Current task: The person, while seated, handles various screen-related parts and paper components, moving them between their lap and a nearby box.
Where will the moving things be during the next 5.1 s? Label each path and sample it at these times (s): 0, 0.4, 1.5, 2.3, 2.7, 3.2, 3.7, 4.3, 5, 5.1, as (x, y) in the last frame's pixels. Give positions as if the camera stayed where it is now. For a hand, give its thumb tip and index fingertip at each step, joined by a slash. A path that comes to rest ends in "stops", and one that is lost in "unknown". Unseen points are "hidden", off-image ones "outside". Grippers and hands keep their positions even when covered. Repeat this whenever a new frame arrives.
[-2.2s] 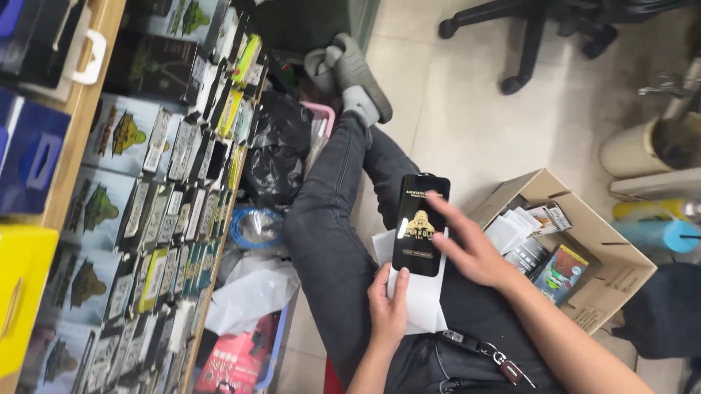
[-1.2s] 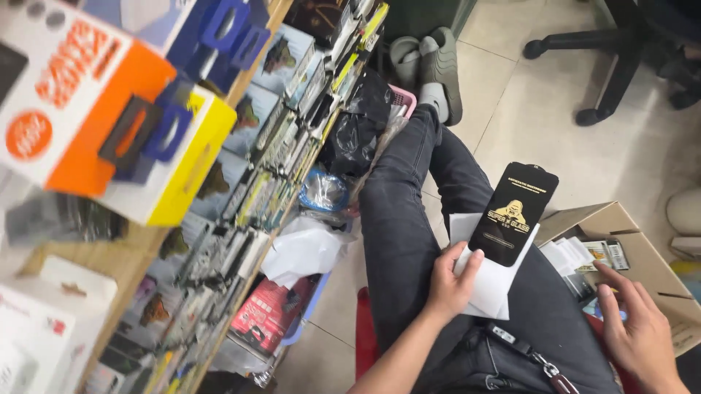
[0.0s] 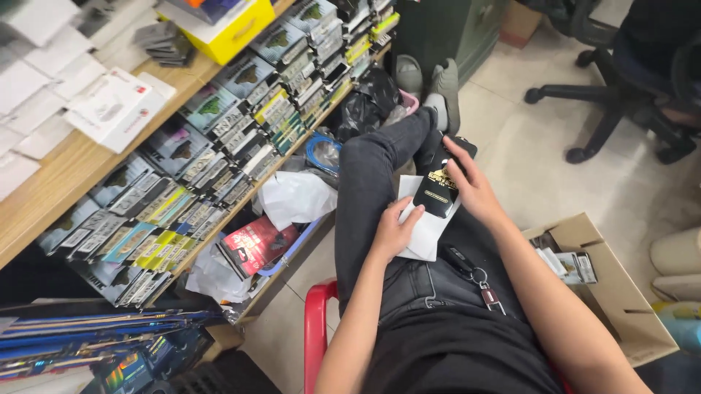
black screen protector with gold logo: (445, 177) (431, 169) (431, 172) (424, 168) (442, 181) (442, 177) (440, 182) (443, 174) (480, 150) (477, 150)
stack of white paper sleeves: (422, 222) (411, 216) (409, 214) (405, 212) (414, 219) (413, 218) (414, 220) (424, 224) (417, 220) (418, 220)
left hand: (423, 206)/(414, 201) (413, 199)/(408, 190) (408, 196)/(396, 188) (405, 195)/(405, 188) (419, 204)/(417, 195) (415, 203)/(411, 195) (420, 205)/(417, 195) (437, 211)/(426, 200) (423, 205)/(424, 204) (427, 208)/(426, 206)
right hand: (448, 162)/(442, 137) (420, 201)/(406, 190) (434, 205)/(420, 200) (431, 202)/(413, 207) (465, 165)/(465, 141) (430, 209)/(416, 187) (452, 174)/(452, 149) (452, 170)/(451, 176) (490, 154)/(494, 162) (485, 155)/(489, 162)

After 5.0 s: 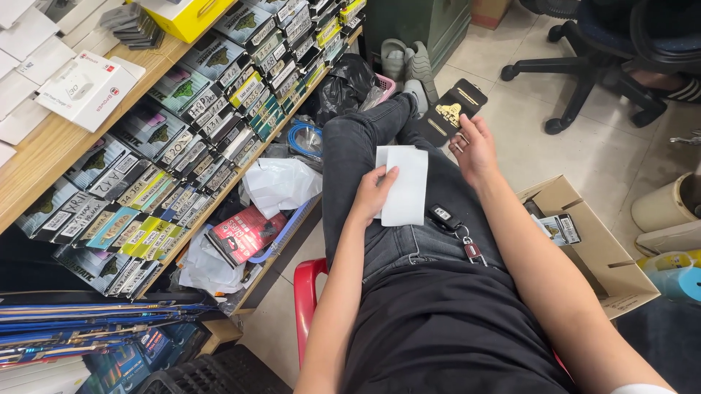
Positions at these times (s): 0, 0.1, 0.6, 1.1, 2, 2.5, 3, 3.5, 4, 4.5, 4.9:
black screen protector with gold logo: (450, 113) (447, 112) (442, 110) (436, 119) (409, 139) hidden hidden hidden hidden hidden hidden
white paper sleeve: (406, 187) (407, 187) (408, 187) (407, 186) (403, 186) (403, 169) (506, 123) (542, 230) (517, 232) hidden hidden
left hand: (400, 170)/(402, 172) (404, 172)/(405, 173) (406, 173)/(408, 176) (402, 168)/(405, 169) (401, 164)/(398, 164) (397, 162)/(396, 161) (386, 162)/(402, 163) (393, 164)/(408, 164) (390, 171)/(400, 158) (401, 172)/(396, 151) (407, 169)/(397, 156)
right hand: (460, 115)/(465, 123) (455, 117)/(460, 123) (448, 118)/(452, 117) (445, 122)/(448, 123) (414, 159)/(418, 120) (413, 154)/(415, 135) (532, 112)/(540, 106) (568, 225)/(577, 223) (508, 246)/(519, 240) (425, 138)/(429, 123) (431, 137)/(430, 133)

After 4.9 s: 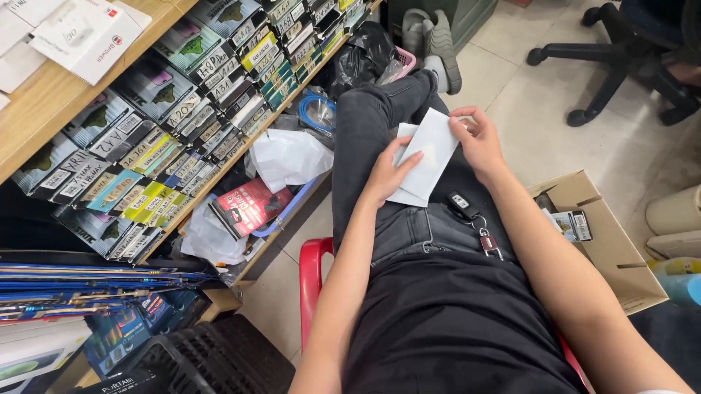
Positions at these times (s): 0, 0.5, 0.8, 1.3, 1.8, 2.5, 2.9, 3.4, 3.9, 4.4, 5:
black screen protector with gold logo: hidden hidden hidden (456, 118) (464, 108) (439, 129) (424, 120) (441, 130) (436, 124) stops
left hand: (425, 152)/(415, 138) (431, 158)/(424, 152) (431, 160)/(426, 158) (434, 162)/(429, 165) (428, 155)/(425, 165) (421, 147)/(423, 158) (408, 138)/(414, 150) (420, 148)/(422, 155) (413, 145)/(415, 156) (414, 144)/(417, 150) (412, 144)/(414, 150)
right hand: (453, 120)/(452, 115) (438, 126)/(435, 130) (449, 115)/(439, 131) (470, 106)/(464, 115) (479, 101)/(478, 117) (454, 118)/(478, 92) (422, 149)/(409, 132) (458, 112)/(463, 88) (425, 144)/(412, 128) (425, 149)/(414, 126) (424, 144)/(418, 116)

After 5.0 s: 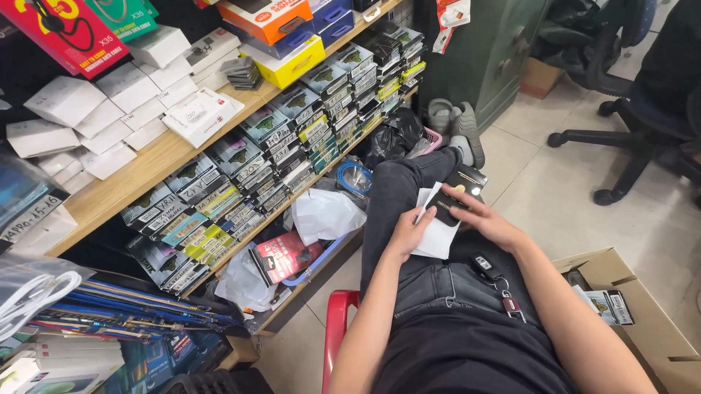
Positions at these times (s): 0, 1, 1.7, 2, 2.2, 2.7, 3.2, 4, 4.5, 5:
left hand: (438, 209)/(440, 215) (435, 206)/(441, 212) (432, 203)/(439, 216) (440, 208)/(444, 218) (437, 209)/(442, 219) (444, 211)/(449, 221) (437, 208)/(442, 216) (425, 203)/(431, 207) (437, 208)/(441, 211) (441, 211)/(442, 212)
right hand: (448, 209)/(443, 186) (446, 216)/(434, 204) (454, 208)/(443, 197) (466, 191)/(479, 165) (447, 221)/(439, 197) (476, 185)/(486, 163) (451, 204)/(442, 188) (448, 223)/(433, 215) (452, 206)/(452, 176) (464, 191)/(467, 169)

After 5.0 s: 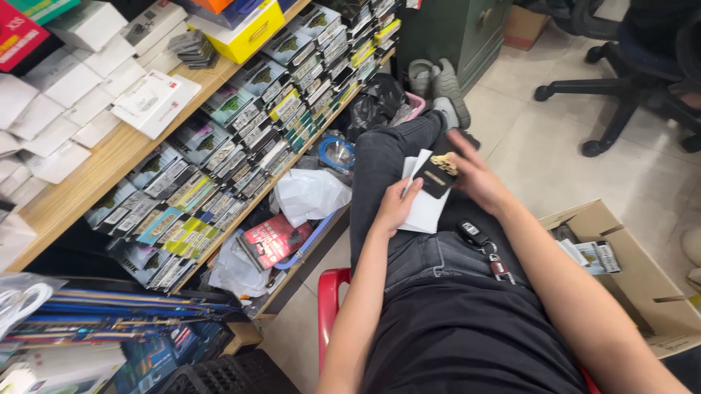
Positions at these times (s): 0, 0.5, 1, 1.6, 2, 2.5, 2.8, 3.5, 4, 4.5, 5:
black screen protector with gold logo: (446, 163) (445, 158) (443, 157) (437, 159) (442, 161) (432, 151) (439, 160) (439, 158) (445, 163) (442, 157) (440, 152)
left hand: (426, 179)/(427, 180) (422, 178)/(424, 177) (421, 176)/(423, 177) (419, 176)/(423, 179) (424, 179)/(428, 185) (412, 173)/(417, 176) (421, 175)/(423, 176) (422, 175)/(426, 177) (426, 179)/(426, 180) (420, 180)/(420, 184) (420, 174)/(423, 172)
right hand: (448, 156)/(449, 132) (431, 185)/(417, 170) (429, 189)/(416, 171) (431, 183)/(424, 155) (445, 160)/(446, 137) (429, 175)/(420, 159) (445, 161)/(450, 134) (451, 154)/(460, 128) (446, 155)/(446, 135) (432, 167)/(422, 155) (430, 185)/(416, 167)

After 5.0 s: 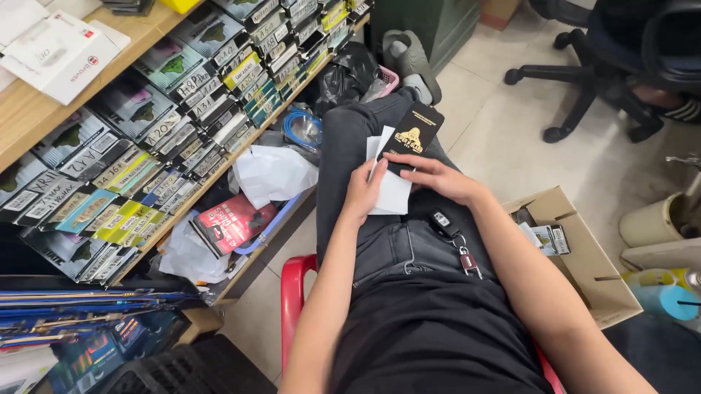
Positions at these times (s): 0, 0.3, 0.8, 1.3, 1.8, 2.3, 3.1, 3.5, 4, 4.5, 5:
black screen protector with gold logo: (411, 138) (417, 148) (400, 136) (421, 149) (422, 149) (408, 137) (406, 136) (415, 144) (419, 151) (423, 152) (401, 135)
left hand: (389, 161)/(392, 158) (399, 167)/(399, 164) (383, 158)/(384, 157) (403, 168)/(402, 165) (401, 169)/(403, 167) (391, 159)/(393, 162) (388, 159)/(392, 161) (393, 164)/(398, 168) (403, 169)/(406, 171) (404, 170)/(405, 169) (386, 159)/(391, 161)
right hand: (400, 173)/(385, 153) (428, 136)/(435, 110) (401, 181)/(387, 172) (419, 141)/(429, 110) (430, 133)/(433, 110) (405, 170)/(391, 155) (422, 147)/(414, 133) (401, 177)/(391, 149) (427, 139)/(437, 110) (431, 133)/(433, 110) (403, 182)/(388, 170)

